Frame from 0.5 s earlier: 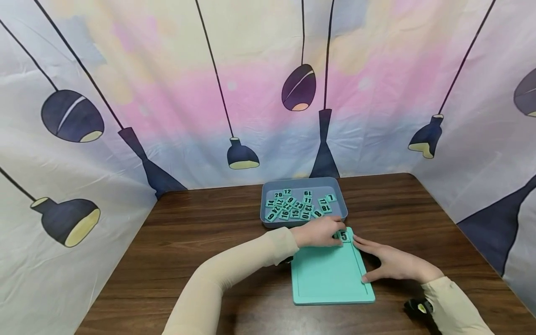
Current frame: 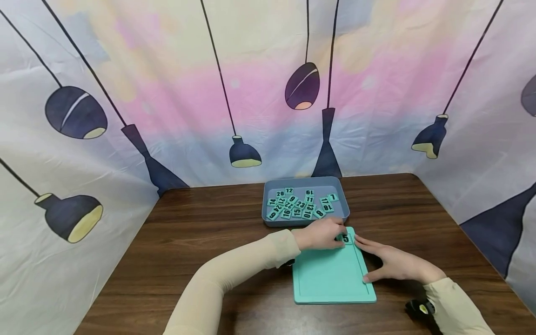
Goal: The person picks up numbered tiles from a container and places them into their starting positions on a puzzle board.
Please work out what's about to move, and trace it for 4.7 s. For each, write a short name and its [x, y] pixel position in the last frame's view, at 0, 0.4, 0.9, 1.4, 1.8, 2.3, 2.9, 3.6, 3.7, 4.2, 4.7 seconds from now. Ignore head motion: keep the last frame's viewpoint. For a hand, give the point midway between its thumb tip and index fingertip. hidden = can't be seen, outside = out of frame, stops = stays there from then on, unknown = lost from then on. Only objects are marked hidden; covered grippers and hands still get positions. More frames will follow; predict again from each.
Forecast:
teal number 6 tile: [292, 199] [292, 199] [292, 199] [292, 199] [292, 199] hidden hidden [296, 193] [296, 193] [294, 187] [292, 207]
left hand: [340, 242] [336, 224] [301, 183] [286, 189] [283, 198] [293, 198] [301, 199] [293, 199] [292, 197] [287, 188] [287, 208]

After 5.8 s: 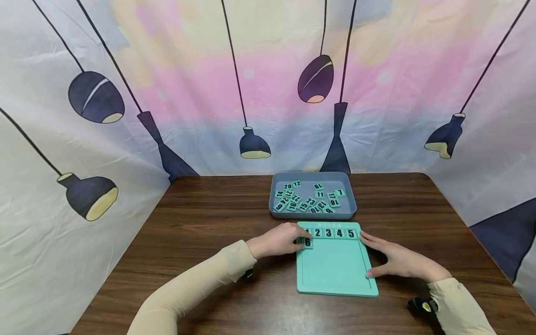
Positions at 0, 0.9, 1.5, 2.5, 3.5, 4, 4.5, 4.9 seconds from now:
teal number 7 tile: [340, 193] [340, 193] [340, 193] hidden [343, 184] [339, 183] [331, 205] [322, 229]
left hand: [303, 243] [314, 207] [333, 172] [340, 191] [335, 185] [334, 184] [326, 207] [316, 231]

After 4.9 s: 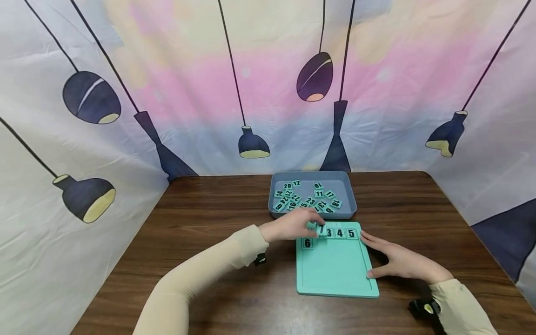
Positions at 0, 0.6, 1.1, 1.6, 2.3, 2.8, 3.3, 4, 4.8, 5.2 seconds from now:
teal number 7 tile: [322, 230] [319, 243] stops
teal number 8 tile: [329, 210] [329, 210] [329, 210] [329, 210] [329, 210] [329, 210] [329, 210] [329, 210] [320, 201] [316, 197]
left hand: [316, 231] [313, 245] [312, 245] [304, 217] [289, 182] [291, 166] [302, 176] [325, 206] [318, 208] [311, 200]

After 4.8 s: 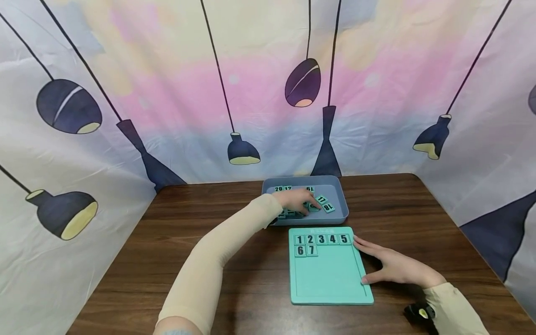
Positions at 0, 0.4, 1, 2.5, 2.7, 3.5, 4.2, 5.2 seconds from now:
teal number 8 tile: [312, 207] [308, 202] [311, 198] [323, 248] stops
left hand: [309, 213] [303, 205] [306, 201] [317, 253] [316, 253] [306, 236] [273, 195] [264, 215]

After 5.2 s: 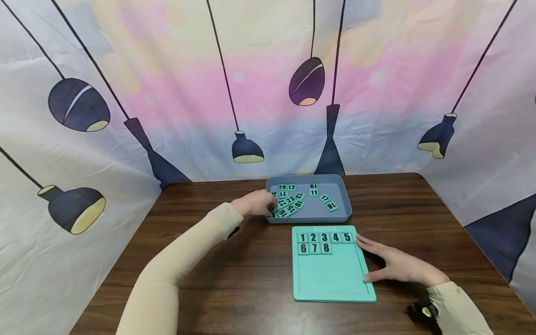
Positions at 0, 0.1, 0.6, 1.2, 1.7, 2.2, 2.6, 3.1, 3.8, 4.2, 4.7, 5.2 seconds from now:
teal number 9 tile: hidden hidden [275, 208] [277, 207] [282, 207] [285, 200] [304, 204] [333, 230] [337, 246] [337, 248] [332, 244] [333, 243]
left hand: [268, 213] [268, 213] [271, 211] [275, 213] [280, 211] [283, 203] [302, 207] [331, 235] [335, 254] [332, 253] [328, 248] [313, 207]

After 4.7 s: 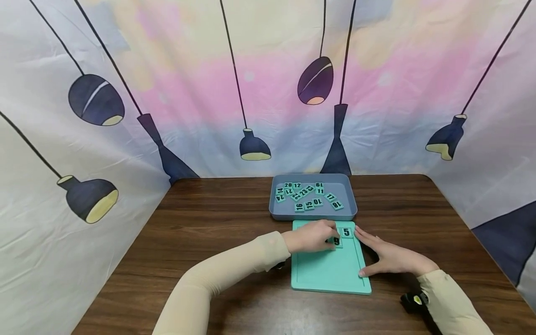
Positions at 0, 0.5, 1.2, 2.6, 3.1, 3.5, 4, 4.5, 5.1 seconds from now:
teal number 10 tile: [317, 201] [317, 201] [319, 203] [334, 200] [347, 232] [349, 242] stops
left hand: [332, 245] [319, 205] [315, 206] [327, 203] [339, 234] [342, 244] [343, 245] [343, 245] [343, 220]

